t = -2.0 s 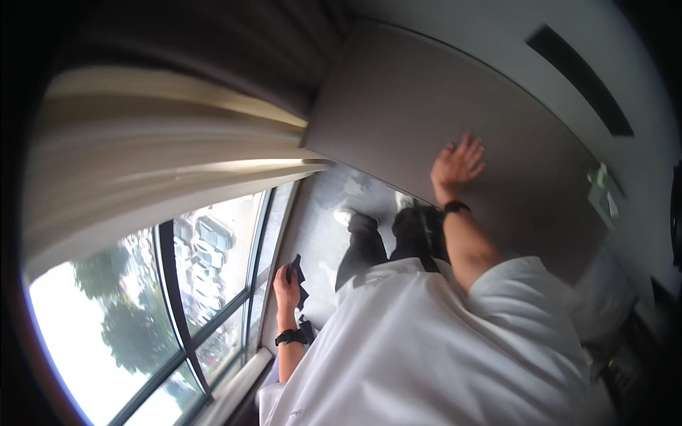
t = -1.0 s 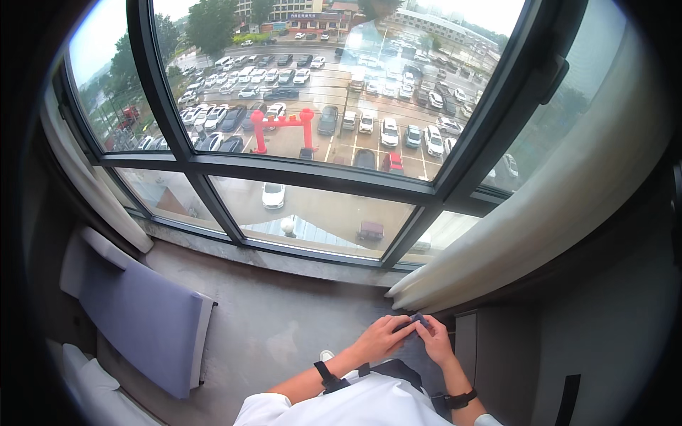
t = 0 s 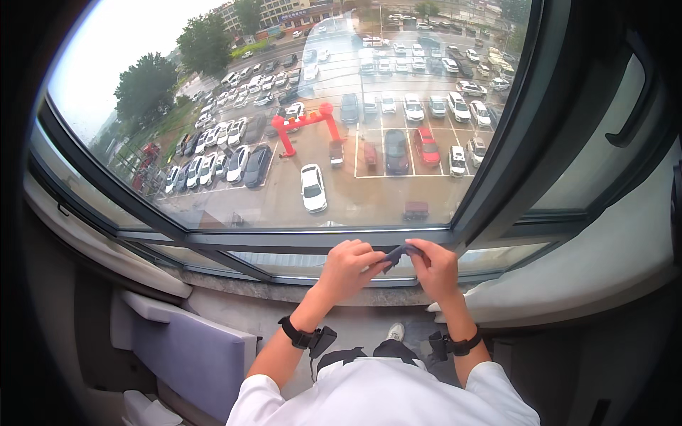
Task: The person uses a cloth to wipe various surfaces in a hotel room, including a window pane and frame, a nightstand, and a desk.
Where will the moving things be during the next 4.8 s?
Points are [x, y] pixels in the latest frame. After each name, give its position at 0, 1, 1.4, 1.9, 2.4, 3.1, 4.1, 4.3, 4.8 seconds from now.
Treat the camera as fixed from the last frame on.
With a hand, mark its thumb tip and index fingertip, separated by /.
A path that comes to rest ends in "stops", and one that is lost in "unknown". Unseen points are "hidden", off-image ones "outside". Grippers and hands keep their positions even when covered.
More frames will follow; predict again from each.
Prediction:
dark purple-gray cloth: [397, 255] [460, 178] [557, 10] [482, 44] [368, 201] [212, 25] [148, 19] [134, 126] [219, 217]
left hand: [384, 265]/[383, 258] [230, 206]/[203, 194] [258, 231]/[196, 209] [259, 235]/[195, 216] [261, 228]/[207, 205] [242, 242]/[204, 219] [253, 283]/[230, 258] [248, 279]/[223, 255] [222, 278]/[198, 256]
right hand: [412, 251]/[410, 241] [431, 190]/[444, 174] [542, 54]/[542, 5] [462, 90]/[471, 45] [369, 209]/[354, 203] [205, 62]/[188, 45] unknown

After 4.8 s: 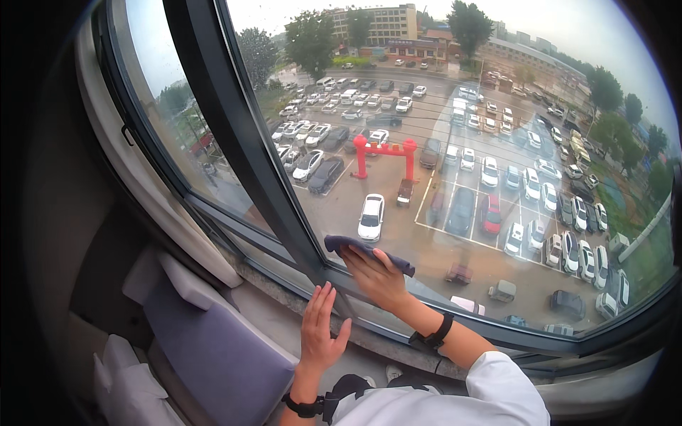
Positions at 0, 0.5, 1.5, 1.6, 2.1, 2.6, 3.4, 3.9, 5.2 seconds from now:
dark purple-gray cloth: [365, 251] [393, 182] [379, 232] [381, 234] [349, 247] [251, 269] [244, 281] [239, 295] [251, 206]
left hand: [349, 322]/[332, 290] [298, 324]/[291, 298] [260, 333]/[260, 317] [261, 329]/[263, 316] [268, 307]/[269, 289] [243, 278]/[247, 266] [241, 277]/[245, 276] [236, 283]/[238, 287] [241, 205]/[241, 198]
right hand: [359, 268]/[347, 255] [390, 201]/[375, 182] [382, 249]/[372, 234] [382, 252]/[374, 238] [345, 265]/[339, 251] [265, 289]/[250, 275] [247, 277]/[249, 249] [253, 295]/[254, 287] [268, 215]/[257, 202]

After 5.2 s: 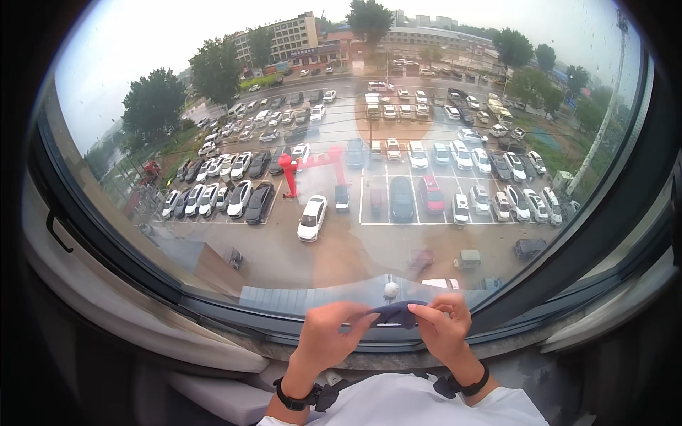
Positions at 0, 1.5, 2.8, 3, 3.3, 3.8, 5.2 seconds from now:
dark purple-gray cloth: [396, 313] [468, 295] [424, 200] [353, 289] [336, 295] [245, 34] [225, 184]
left hand: [372, 318]/[368, 309] [204, 282]/[152, 254] [211, 272]/[163, 249] [211, 274]/[164, 248] [215, 287]/[176, 255] [177, 265]/[147, 246] [190, 278]/[171, 256]
right hand: [419, 310]/[413, 305] [448, 300]/[445, 289] [400, 223]/[392, 203] [350, 298]/[345, 301] [341, 311]/[333, 306] [274, 70]/[231, 56] [231, 215]/[216, 185]

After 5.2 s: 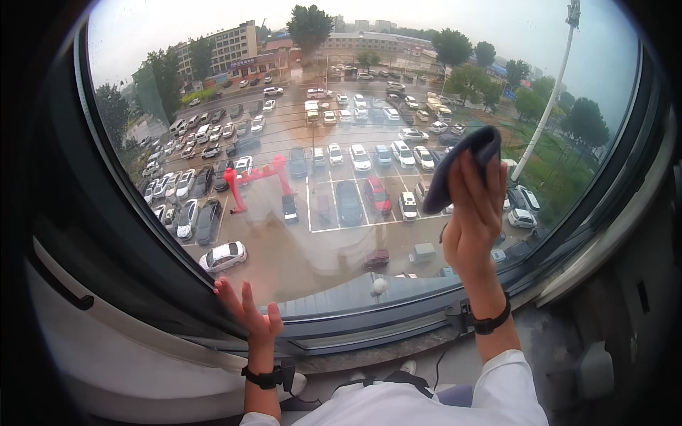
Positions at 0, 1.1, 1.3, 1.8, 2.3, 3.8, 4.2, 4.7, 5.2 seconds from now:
dark purple-gray cloth: [461, 165] [343, 101] outside [251, 290] [367, 289] [569, 349] [582, 362] [597, 360] [625, 384]
left hand: [272, 304]/[242, 279] [283, 332]/[262, 306] [275, 323]/[254, 300] [270, 335]/[251, 311] [236, 329]/[206, 305] [578, 338]/[575, 340] [585, 355]/[581, 357] [603, 356]/[597, 358] [629, 378]/[622, 389]
right hand: [457, 194]/[440, 165] [365, 137]/[328, 125] outside [264, 310]/[248, 301] [371, 293]/[356, 288] [565, 361]/[570, 346] [584, 363]/[585, 363] [598, 365]/[602, 367] [622, 385]/[626, 383]

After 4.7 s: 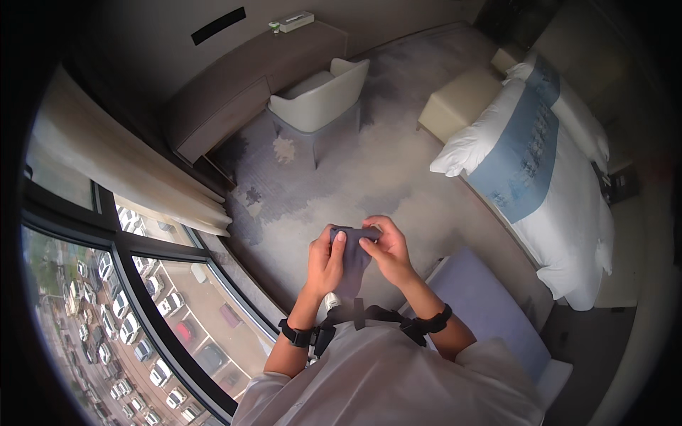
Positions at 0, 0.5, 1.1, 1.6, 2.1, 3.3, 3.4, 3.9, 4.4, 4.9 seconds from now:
dark purple-gray cloth: [353, 250] [416, 136] [417, 86] [401, 34] [394, 29] [431, 9] [432, 6] [437, 7] [452, 12] [462, 11]
left hand: [342, 232]/[343, 241] [405, 121]/[415, 128] [407, 72]/[420, 72] [392, 28]/[408, 28] [387, 20]/[398, 20] [430, 6]/[434, 12] [431, 3]/[434, 10] [440, 2]/[444, 9] [453, 9]/[458, 14] [462, 9]/[470, 11]
right hand: [362, 243]/[363, 223] [423, 158]/[426, 149] [425, 78]/[425, 70] [402, 27]/[407, 24] [417, 19]/[420, 15] [438, 9]/[436, 6] [438, 7]/[438, 3] [441, 6]/[443, 3] [457, 10]/[457, 9] [462, 14]/[464, 14]

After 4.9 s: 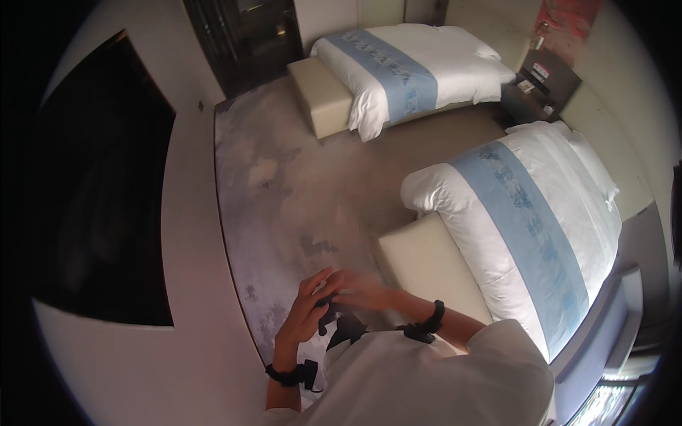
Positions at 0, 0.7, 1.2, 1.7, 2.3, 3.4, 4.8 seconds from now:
dark purple-gray cloth: [325, 304] [313, 156] [359, 89] [399, 75] [431, 71] [488, 134] [535, 124]
left hand: [325, 310]/[339, 284] [299, 149]/[299, 146] [348, 70]/[344, 74] [404, 71]/[401, 71] [425, 56]/[423, 59] [458, 68]/[456, 71] [506, 90]/[505, 90]
right hand: [334, 302]/[328, 291] [328, 173]/[330, 175] [385, 98]/[381, 100] [399, 77]/[403, 73] [444, 78]/[443, 82] [494, 135]/[492, 137] [531, 125]/[534, 129]

